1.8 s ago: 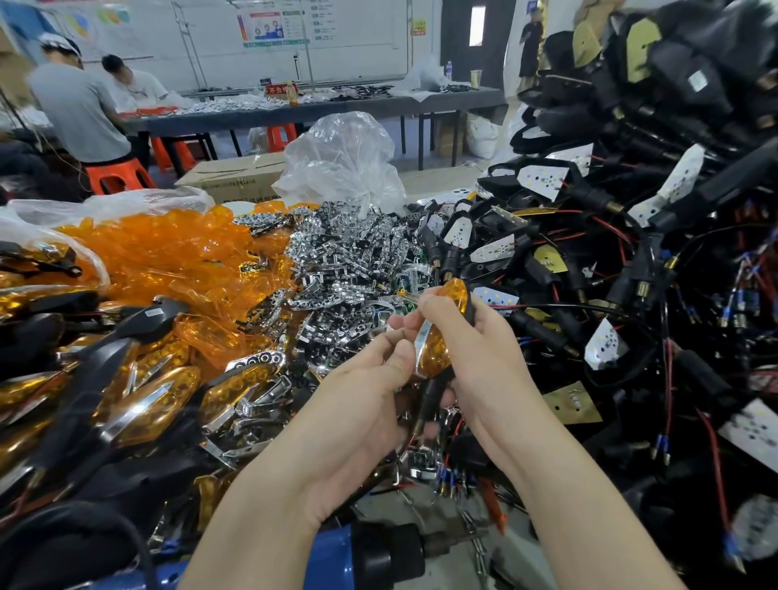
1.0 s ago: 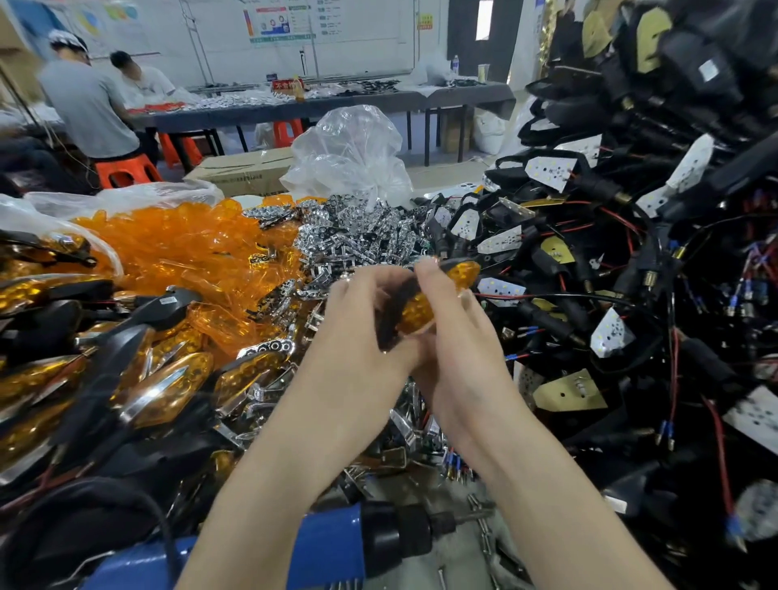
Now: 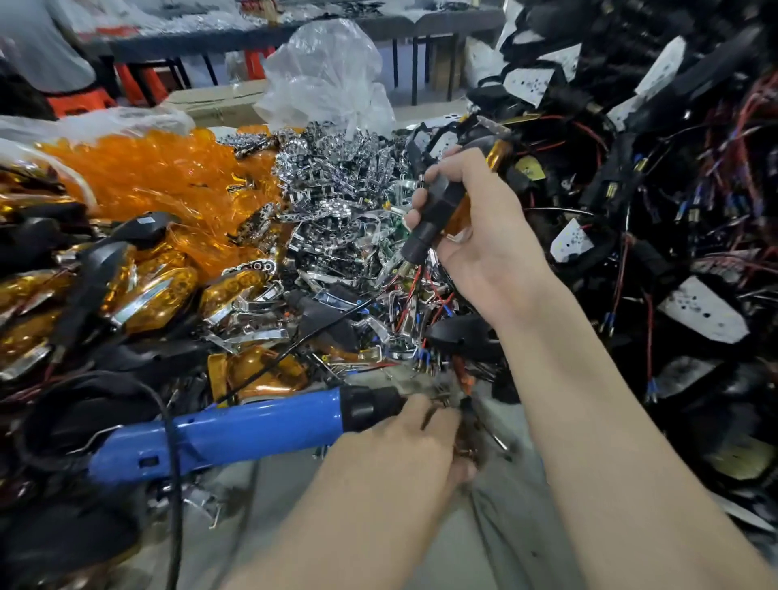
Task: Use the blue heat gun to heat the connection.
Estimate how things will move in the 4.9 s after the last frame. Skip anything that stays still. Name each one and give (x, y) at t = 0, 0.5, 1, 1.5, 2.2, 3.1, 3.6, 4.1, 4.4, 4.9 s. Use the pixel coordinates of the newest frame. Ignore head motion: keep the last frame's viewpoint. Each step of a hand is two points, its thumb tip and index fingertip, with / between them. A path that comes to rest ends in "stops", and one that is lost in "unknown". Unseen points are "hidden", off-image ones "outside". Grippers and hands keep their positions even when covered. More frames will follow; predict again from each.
turn signal light with amber lens: (455, 197) (439, 203) (435, 203) (442, 201) (437, 221) (426, 224) (430, 222) (435, 221) (439, 219) (429, 216)
left hand: (483, 448)/(460, 403) (442, 458)/(452, 494) unknown
right hand: (426, 172)/(438, 168) (411, 178)/(420, 161) (409, 181)/(417, 163) (416, 178)/(426, 162) (433, 157)/(423, 182) (417, 172)/(407, 195) (422, 172)/(408, 189) (439, 174)/(420, 193) (443, 173)/(421, 187) (430, 173)/(408, 199)

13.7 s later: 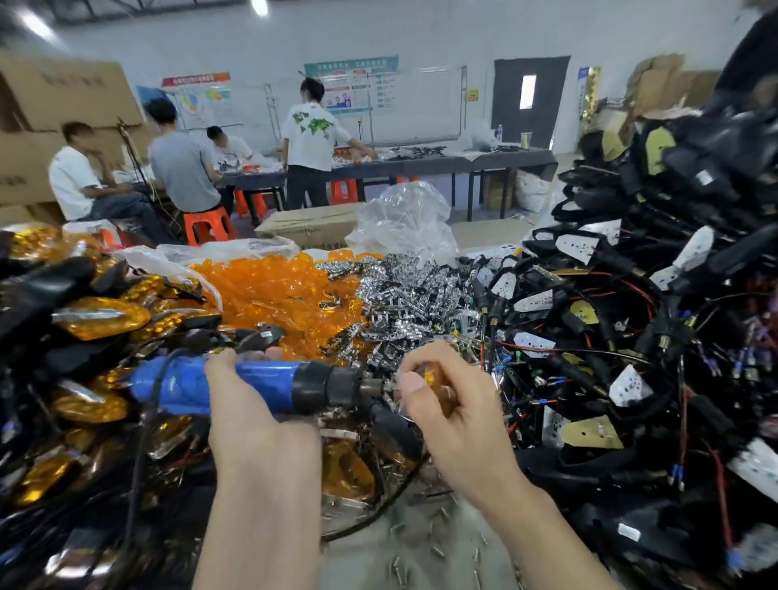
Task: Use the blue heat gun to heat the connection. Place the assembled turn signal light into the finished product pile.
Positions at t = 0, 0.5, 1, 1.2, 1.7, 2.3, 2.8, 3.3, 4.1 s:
turn signal light with amber lens: (432, 387) hidden hidden hidden hidden outside outside hidden hidden
blue electric screwdriver (heat gun): hidden hidden (385, 523) (395, 540) stops
right hand: (401, 366)/(395, 382) (601, 291)/(590, 304) unknown

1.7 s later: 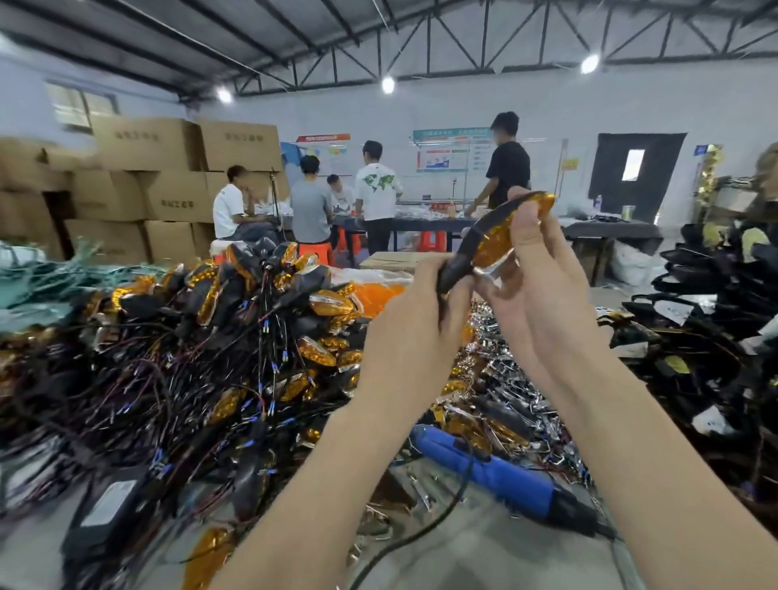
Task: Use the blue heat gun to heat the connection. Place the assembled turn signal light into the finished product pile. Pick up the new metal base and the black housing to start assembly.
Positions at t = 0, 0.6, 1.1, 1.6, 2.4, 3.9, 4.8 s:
turn signal light with amber lens: (492, 236) (267, 244) (291, 260) hidden hidden hidden hidden
black housing with white LED board: (600, 335) (600, 335) (600, 335) (600, 335) (600, 335) (621, 335) (563, 359)
left hand: (470, 279)/(462, 265) (285, 262)/(271, 249) (503, 374)/(505, 354) (537, 392)/(533, 391) (542, 376)/(538, 364) (526, 305)/(529, 322) (492, 337)/(491, 333)
right hand: (522, 208)/(497, 197) (483, 275)/(472, 271) (507, 353)/(499, 342) (576, 369)/(567, 360) (564, 379)/(568, 359) (623, 326)/(585, 326) (565, 342)/(550, 340)

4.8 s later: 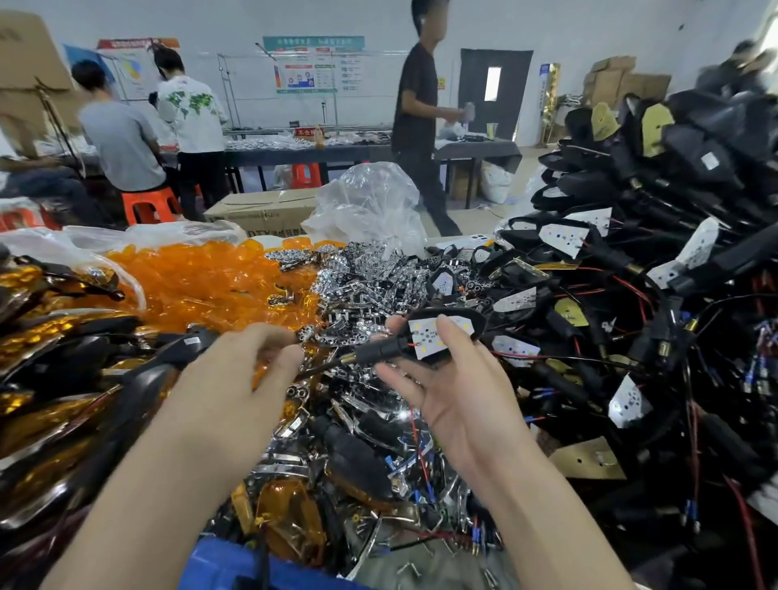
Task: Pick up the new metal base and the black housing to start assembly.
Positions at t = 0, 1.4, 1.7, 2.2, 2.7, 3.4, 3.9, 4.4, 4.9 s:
black housing with white LED board: (434, 336) (454, 331) (456, 334) (453, 335) (452, 337) (449, 338) (447, 339) (455, 361) (463, 364)
left hand: (300, 339)/(304, 327) (361, 367)/(378, 391) (361, 373)/(379, 398) (354, 374)/(373, 402) (354, 379)/(368, 412) (353, 385)/(365, 410) (353, 390)/(365, 407) (378, 416)/(398, 436) (362, 368)/(377, 365)
right hand: (430, 319)/(410, 314) (459, 308)/(441, 298) (476, 305)/(450, 295) (478, 301)/(445, 304) (477, 300)/(438, 306) (471, 302)/(441, 304) (463, 304)/(437, 305) (463, 320)/(443, 322) (473, 328)/(452, 329)

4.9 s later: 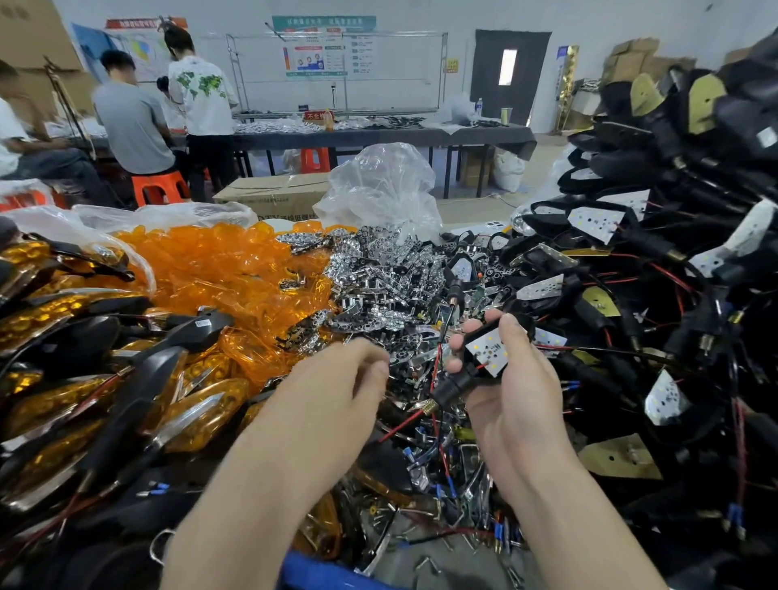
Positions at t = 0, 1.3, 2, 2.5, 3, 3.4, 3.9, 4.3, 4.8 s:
black housing with white LED board: (485, 353) (500, 344) (496, 344) (497, 342) (499, 341) (497, 333) (516, 331) (519, 333) (500, 323)
chrome reflector base: hidden (407, 293) (333, 327) (359, 349) (433, 318) (443, 324) (392, 343) (439, 387) (419, 365)
left hand: (385, 354)/(399, 351) (397, 326)/(402, 301) (345, 322)/(330, 281) (335, 275)/(365, 314) (466, 322)/(468, 308) (476, 332)/(476, 307) (415, 342)/(436, 360) (480, 390)/(471, 366) (443, 370)/(451, 355)
right hand: (501, 315)/(480, 315) (515, 301)/(497, 295) (505, 300)/(488, 292) (504, 299)/(488, 290) (505, 298)/(489, 290) (507, 290)/(490, 283) (528, 290)/(511, 285) (530, 292)/(514, 287) (518, 287)/(498, 284)

